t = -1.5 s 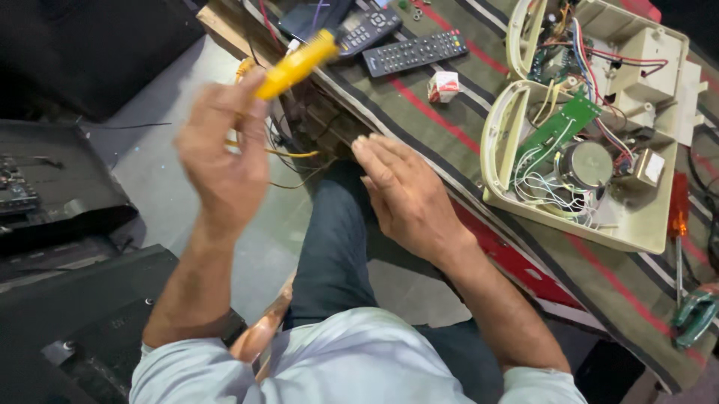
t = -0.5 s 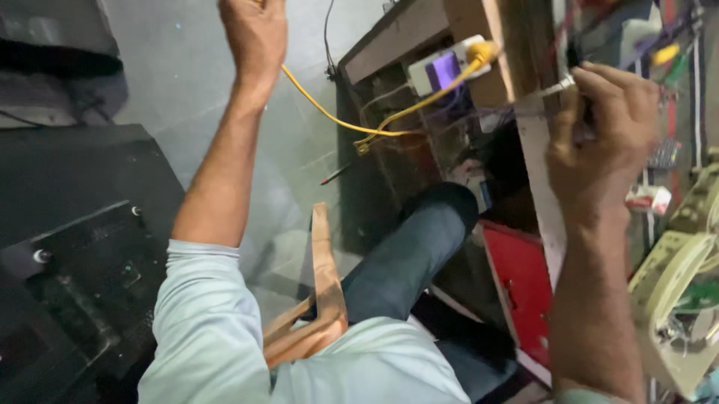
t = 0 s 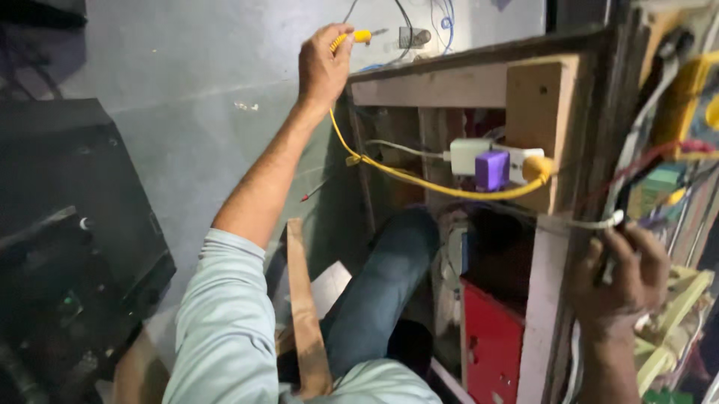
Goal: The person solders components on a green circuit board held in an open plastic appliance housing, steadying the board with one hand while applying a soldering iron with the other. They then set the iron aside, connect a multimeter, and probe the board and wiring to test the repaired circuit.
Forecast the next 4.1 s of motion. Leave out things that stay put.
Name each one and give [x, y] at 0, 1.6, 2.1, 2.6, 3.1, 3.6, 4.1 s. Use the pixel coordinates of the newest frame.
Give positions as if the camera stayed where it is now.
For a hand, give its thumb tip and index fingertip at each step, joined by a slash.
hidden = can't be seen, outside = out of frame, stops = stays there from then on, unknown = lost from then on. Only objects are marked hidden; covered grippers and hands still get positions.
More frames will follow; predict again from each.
yellow soldering iron: [354, 38] [410, 32] [409, 32] [414, 25] [471, 39] hidden hidden
left hand: [353, 29]/[352, 22] [427, 30]/[422, 15] [402, 32]/[404, 30] [403, 28]/[401, 17] [419, 25]/[424, 14] [616, 210]/[629, 196] [666, 387]/[679, 386]
right hand: [597, 240]/[609, 234] [631, 284]/[650, 276] [623, 301]/[636, 294] [612, 285]/[612, 270] [612, 226]/[630, 216] [640, 314]/[685, 314] outside

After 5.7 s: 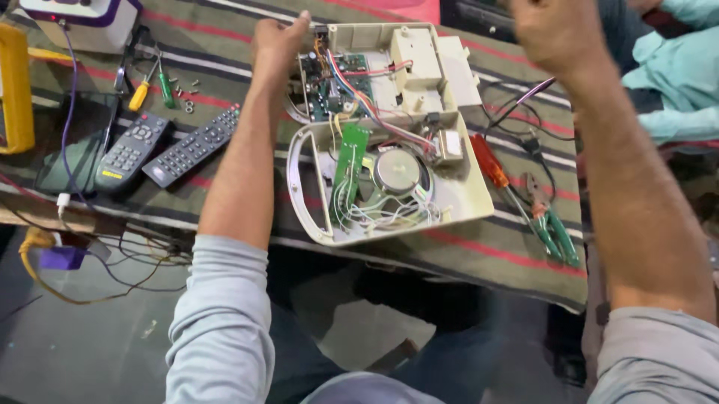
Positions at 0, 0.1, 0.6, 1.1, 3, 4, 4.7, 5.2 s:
cream housing half with main circuit board: [376, 73] [372, 67] [376, 56] [389, 54] [373, 85] [350, 82] stops
cream housing half with speaker: [388, 177] [388, 177] [388, 177] [388, 177] [388, 177] [393, 182] [389, 194] [385, 192]
black power cord with purple sleeve: [519, 107] [512, 104] [486, 79] [492, 75] [496, 125] [521, 128] [530, 131] [526, 143]
left hand: [313, 3]/[299, 22] outside/[296, 12] outside [319, 1]/outside [296, 28]/[270, 21] [406, 118]/[401, 110] [418, 128]/[418, 123] [419, 127]/[419, 122]
right hand: [525, 3]/[521, 10] outside/[479, 2] outside outside [490, 133]/[482, 123] [443, 94]/[440, 100] [446, 111]/[448, 119] [443, 104]/[447, 117]

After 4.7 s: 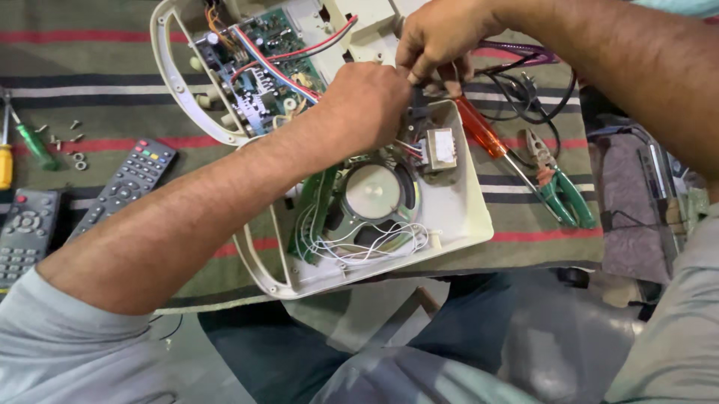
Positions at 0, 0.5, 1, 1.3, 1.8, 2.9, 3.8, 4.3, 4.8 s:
cream housing half with speaker: [368, 200] [363, 200] [361, 201] [360, 204] [356, 204] [351, 203] [361, 198] [367, 220] [359, 210]
black power cord with purple sleeve: [522, 73] [525, 89] [522, 93] [520, 109] [518, 122] [500, 127] [514, 91] [555, 90] [654, 89]
left hand: [385, 115]/[383, 107] [387, 115]/[384, 107] [386, 118]/[385, 111] [386, 127]/[384, 116] [387, 124]/[386, 119] [387, 122]/[387, 118] [428, 141]/[415, 118] [526, 180]/[546, 131] [640, 110]/[622, 64]
right hand: [416, 81]/[420, 90] [410, 74]/[419, 88] [408, 86]/[415, 97] [412, 92]/[416, 101] [431, 64]/[431, 68] [409, 90]/[412, 99] [533, 94]/[557, 65] unknown

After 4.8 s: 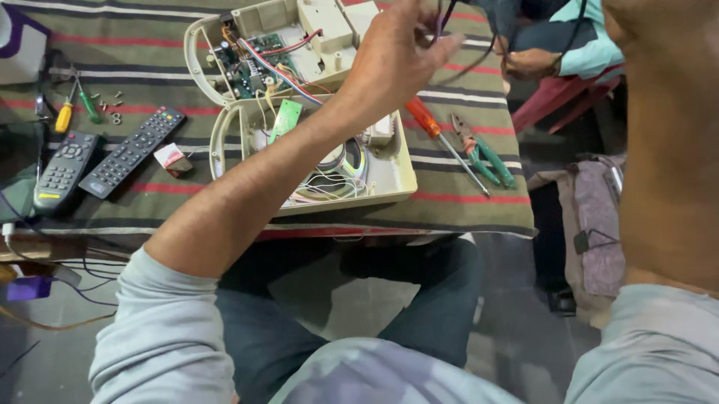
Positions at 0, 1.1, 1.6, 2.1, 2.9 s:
black power cord with purple sleeve: [461, 28] [378, 86] [395, 262] [400, 237] [428, 211]
left hand: [455, 41]/[440, 15] [257, 78]/[272, 76] [354, 321]/[353, 295] unknown

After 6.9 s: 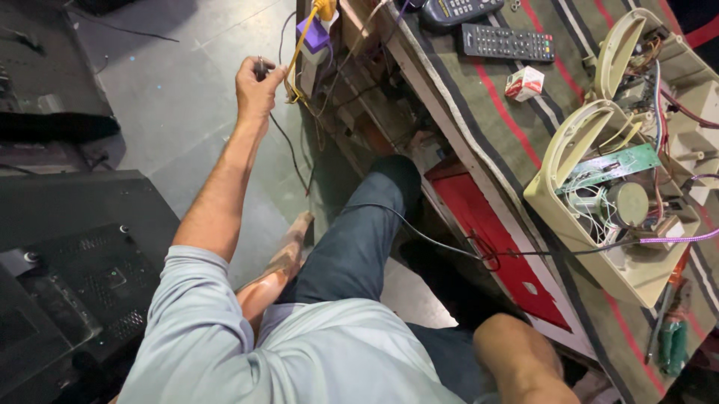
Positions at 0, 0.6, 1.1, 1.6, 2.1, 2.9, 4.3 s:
black power cord with purple sleeve: [399, 217] [395, 212] [397, 210] [400, 212] [398, 212] [390, 204] [386, 202]
purple charger adapter: [313, 35] [313, 35] [313, 35] [313, 35] [313, 35] [313, 35] [328, 82]
left hand: [286, 62]/[274, 63] [291, 9]/[290, 10] [284, 4]/[284, 9] [287, 50]/[284, 40] [286, 33]/[275, 21] [312, 18]/[308, 17] [331, 74]/[326, 71]

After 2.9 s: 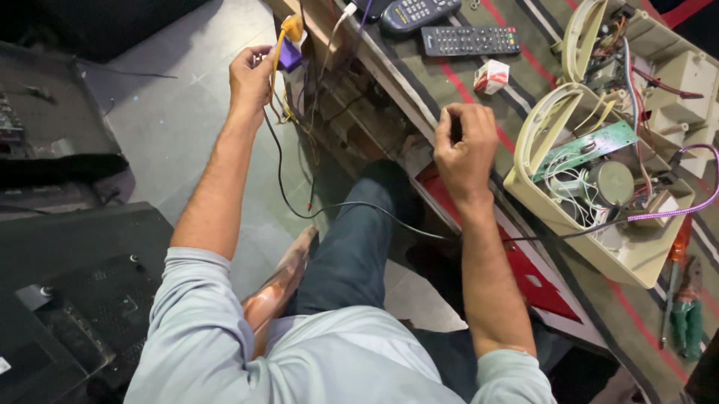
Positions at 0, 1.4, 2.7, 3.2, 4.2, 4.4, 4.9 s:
black power cord with purple sleeve: [376, 208] [374, 208] [372, 207] [375, 210] [378, 217] [371, 218] [363, 215]
purple charger adapter: [288, 55] [305, 97] [378, 127] [379, 126] hidden hidden hidden
left hand: [278, 40]/[275, 40] [303, 90]/[299, 88] [270, 59]/[276, 71] [282, 44]/[287, 56] [292, 34]/[293, 49] [291, 33]/[293, 48] [273, 123]/[272, 113]
right hand: [444, 114]/[448, 112] [345, 125]/[353, 116] [369, 118]/[380, 109] [365, 117]/[376, 109] [381, 78]/[378, 89] [415, 87]/[410, 97] [448, 88]/[441, 95]

